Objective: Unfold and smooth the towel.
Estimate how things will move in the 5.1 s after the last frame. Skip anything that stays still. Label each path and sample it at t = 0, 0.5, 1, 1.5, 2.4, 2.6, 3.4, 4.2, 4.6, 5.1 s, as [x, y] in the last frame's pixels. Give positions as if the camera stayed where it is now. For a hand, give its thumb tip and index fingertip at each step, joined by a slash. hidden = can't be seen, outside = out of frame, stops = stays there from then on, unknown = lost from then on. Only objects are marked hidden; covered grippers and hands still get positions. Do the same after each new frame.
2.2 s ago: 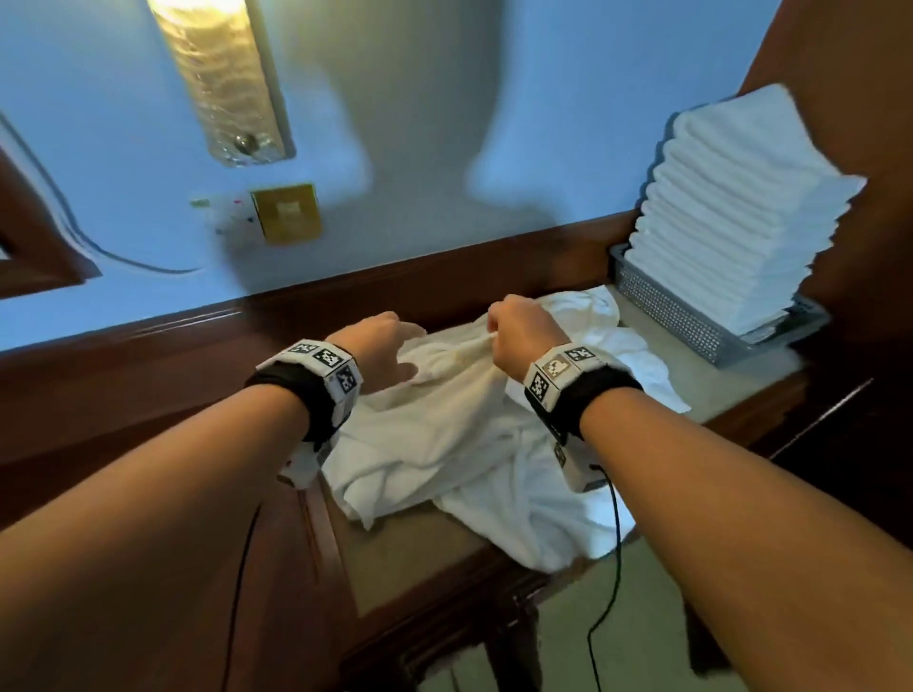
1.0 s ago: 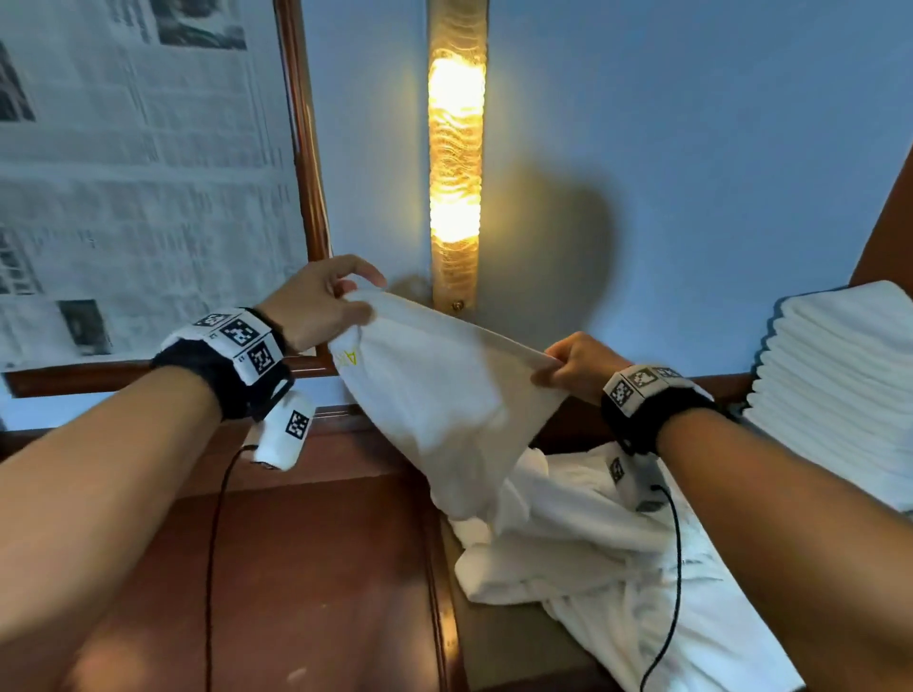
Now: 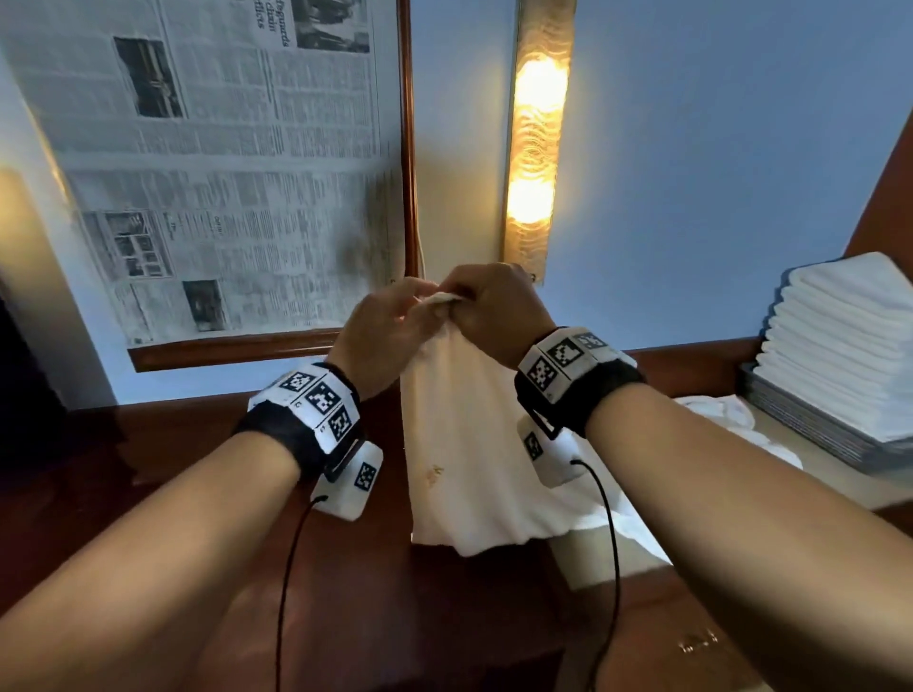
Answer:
white towel with gold embroidery: [485, 449] [456, 424] [531, 420] [540, 429] [451, 472] [400, 536] outside outside outside outside
left hand: [440, 300]/[443, 301] [330, 262]/[346, 284] [519, 270]/[533, 284] [505, 259]/[493, 294] [395, 282]/[402, 316] [355, 301]/[385, 341] [152, 437]/[176, 471] [244, 417]/[258, 475] [215, 455]/[245, 534] [83, 407]/[137, 470]
right hand: [438, 296]/[438, 305] [557, 366]/[558, 376] [526, 261]/[531, 271] [566, 349]/[569, 360] [511, 339]/[495, 337] [394, 315]/[402, 338] [297, 449]/[281, 456] [307, 562]/[322, 551] [264, 517]/[309, 526] [391, 634]/[406, 634]

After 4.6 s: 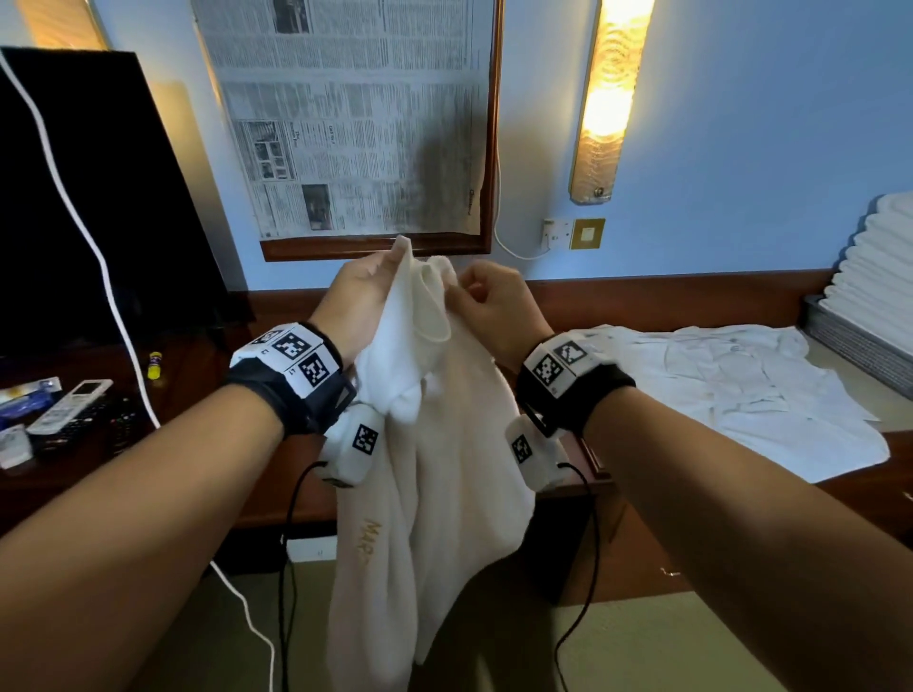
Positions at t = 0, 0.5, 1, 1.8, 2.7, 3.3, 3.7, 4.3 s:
white towel with gold embroidery: [425, 464] [412, 423] [398, 463] [387, 285] [373, 353] [452, 376] [423, 386] [438, 418]
left hand: [415, 235]/[429, 284] [357, 195]/[354, 259] [370, 279]/[370, 315] outside [337, 49]/[360, 120] [387, 123]/[375, 161] [319, 178]/[327, 195] [375, 212]/[369, 239]
right hand: [435, 282]/[452, 302] [487, 399]/[496, 403] [549, 261]/[538, 250] outside [353, 44]/[361, 74] [447, 210]/[457, 246] [546, 383]/[550, 392] [516, 344]/[504, 346]

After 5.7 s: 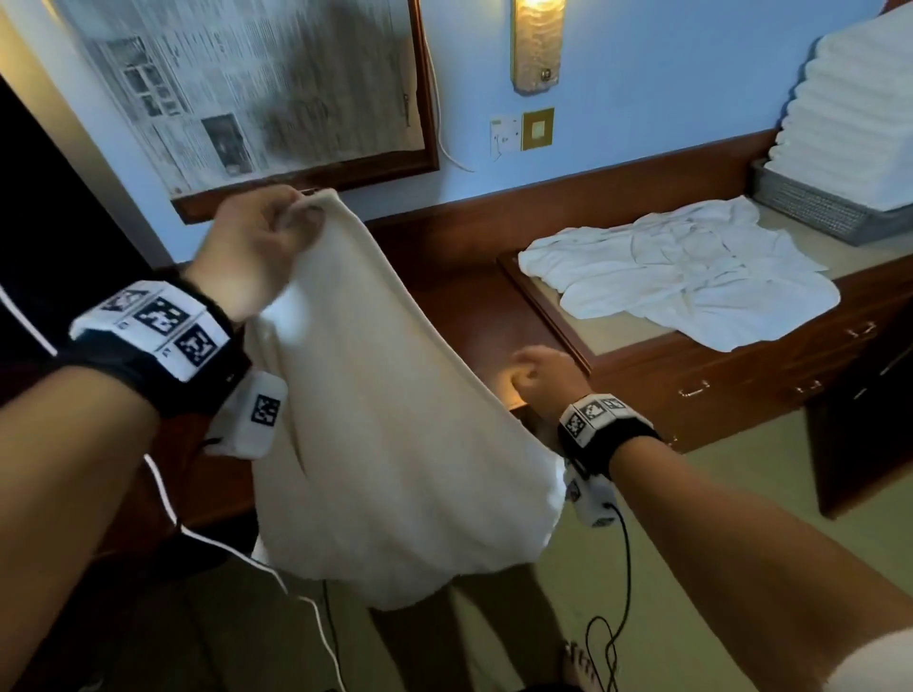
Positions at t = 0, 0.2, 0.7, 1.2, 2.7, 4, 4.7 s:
white towel with gold embroidery: [392, 435] [394, 431] [455, 335] [552, 270] [548, 199] [559, 199] [541, 296]
left hand: [323, 207]/[317, 235] [400, 229]/[399, 248] [382, 154]/[390, 154] [506, 169]/[511, 198] [502, 86]/[484, 80] [490, 115]/[483, 97] [494, 110]/[505, 118]
right hand: [519, 376]/[511, 365] [400, 243]/[396, 215] [398, 99]/[402, 109] [513, 4]/[506, 16] outside outside [512, 174]/[514, 174]

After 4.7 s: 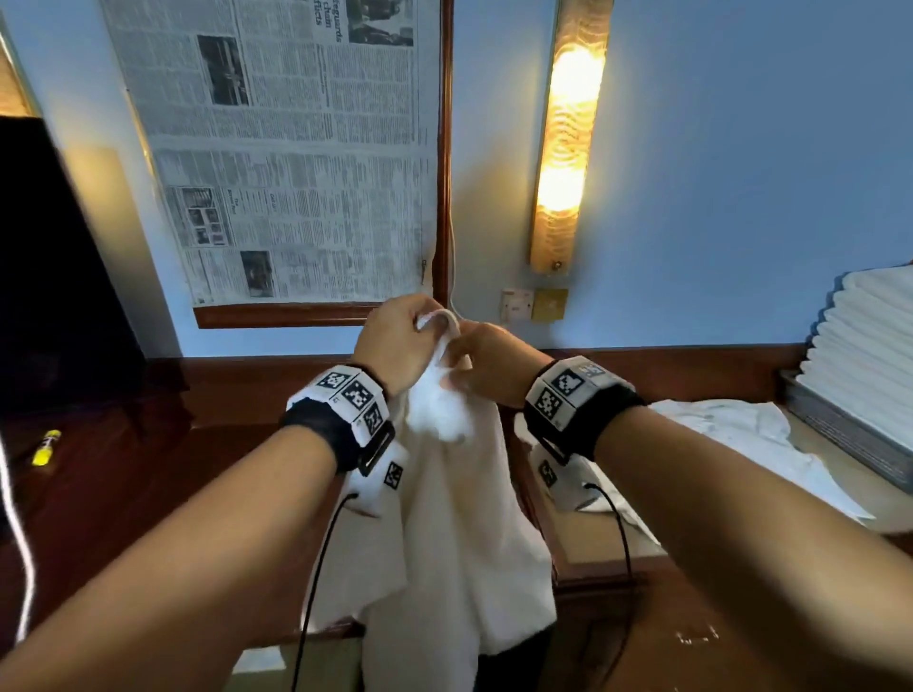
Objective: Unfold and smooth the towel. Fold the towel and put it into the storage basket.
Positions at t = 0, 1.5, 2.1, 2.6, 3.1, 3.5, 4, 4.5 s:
white towel with gold embroidery: [449, 521] [294, 643] [297, 655] [305, 581] [354, 516] [357, 556] [355, 533] [352, 527]
left hand: [438, 317]/[448, 326] [58, 482]/[73, 468] unknown
right hand: [447, 378]/[454, 376] [480, 480]/[483, 492] [561, 540]/[564, 544] [533, 456]/[534, 443] [491, 378]/[491, 375] [439, 501]/[454, 479] [433, 519]/[449, 497] [427, 513]/[442, 492]

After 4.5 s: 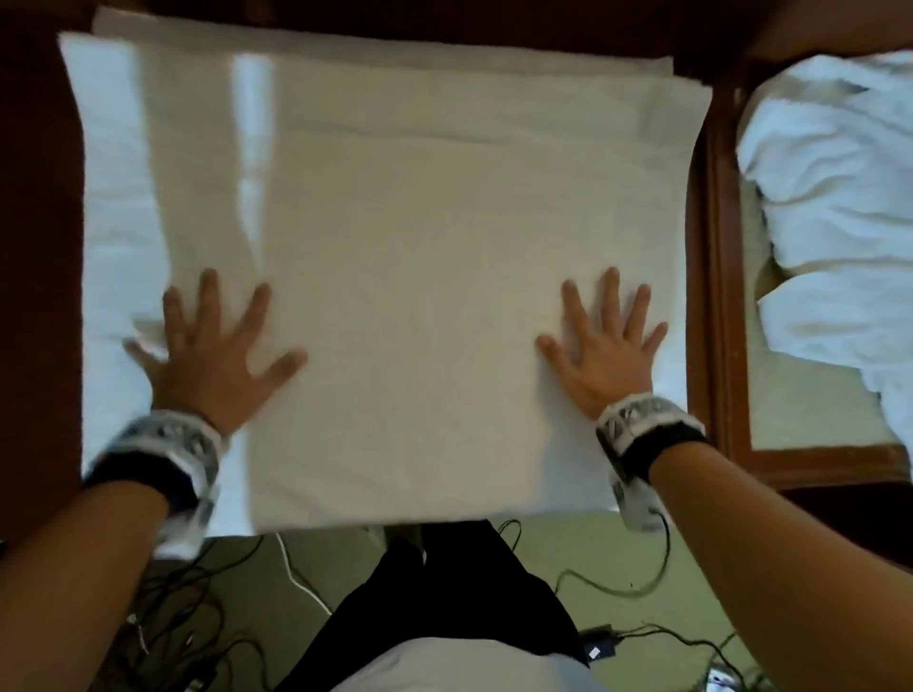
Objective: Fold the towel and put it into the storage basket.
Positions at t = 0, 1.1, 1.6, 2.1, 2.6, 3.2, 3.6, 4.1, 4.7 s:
white towel with gold embroidery: [388, 285] [390, 266] [394, 294] [398, 326] [404, 260] [395, 285] stops
left hand: [303, 356]/[265, 289] [235, 509]/[190, 441] [205, 579]/[239, 504] [93, 529]/[110, 558] [59, 239]/[106, 261] [254, 372]/[231, 318] [347, 427]/[326, 359] [359, 411]/[330, 346] [285, 436]/[259, 371]
right hand: [543, 342]/[570, 289] [595, 457]/[624, 401] [619, 526]/[585, 478] [676, 501]/[646, 486] [717, 267]/[677, 261] [561, 354]/[581, 300] [400, 422]/[404, 359] [529, 349]/[547, 293] [475, 406]/[485, 345]

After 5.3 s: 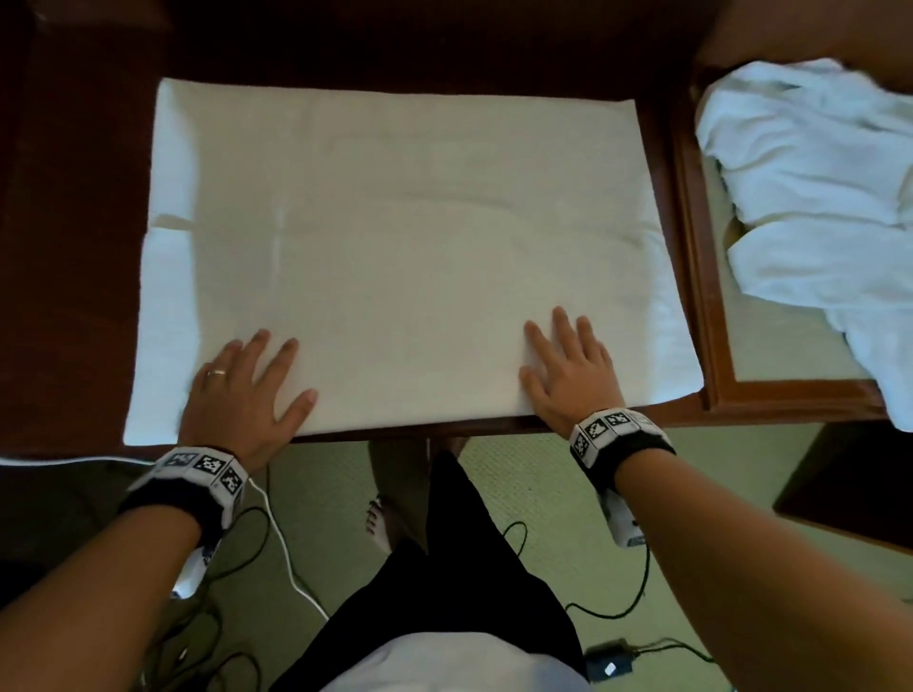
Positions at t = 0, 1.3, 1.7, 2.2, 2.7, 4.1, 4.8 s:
white towel with gold embroidery: [407, 261] [420, 294] [427, 270] [409, 333] [410, 338] [401, 336] [401, 336]
left hand: [311, 393]/[289, 349] [297, 117]/[286, 103] [257, 101]/[232, 97] [261, 421]/[266, 379] [273, 431]/[298, 385] [284, 338]/[268, 286] [383, 354]/[356, 300]
right hand: [526, 372]/[533, 326] [585, 134]/[590, 127] [640, 115]/[646, 117] [636, 393]/[626, 376] [666, 430]/[631, 370] [393, 371]/[399, 323] [619, 338]/[639, 300]

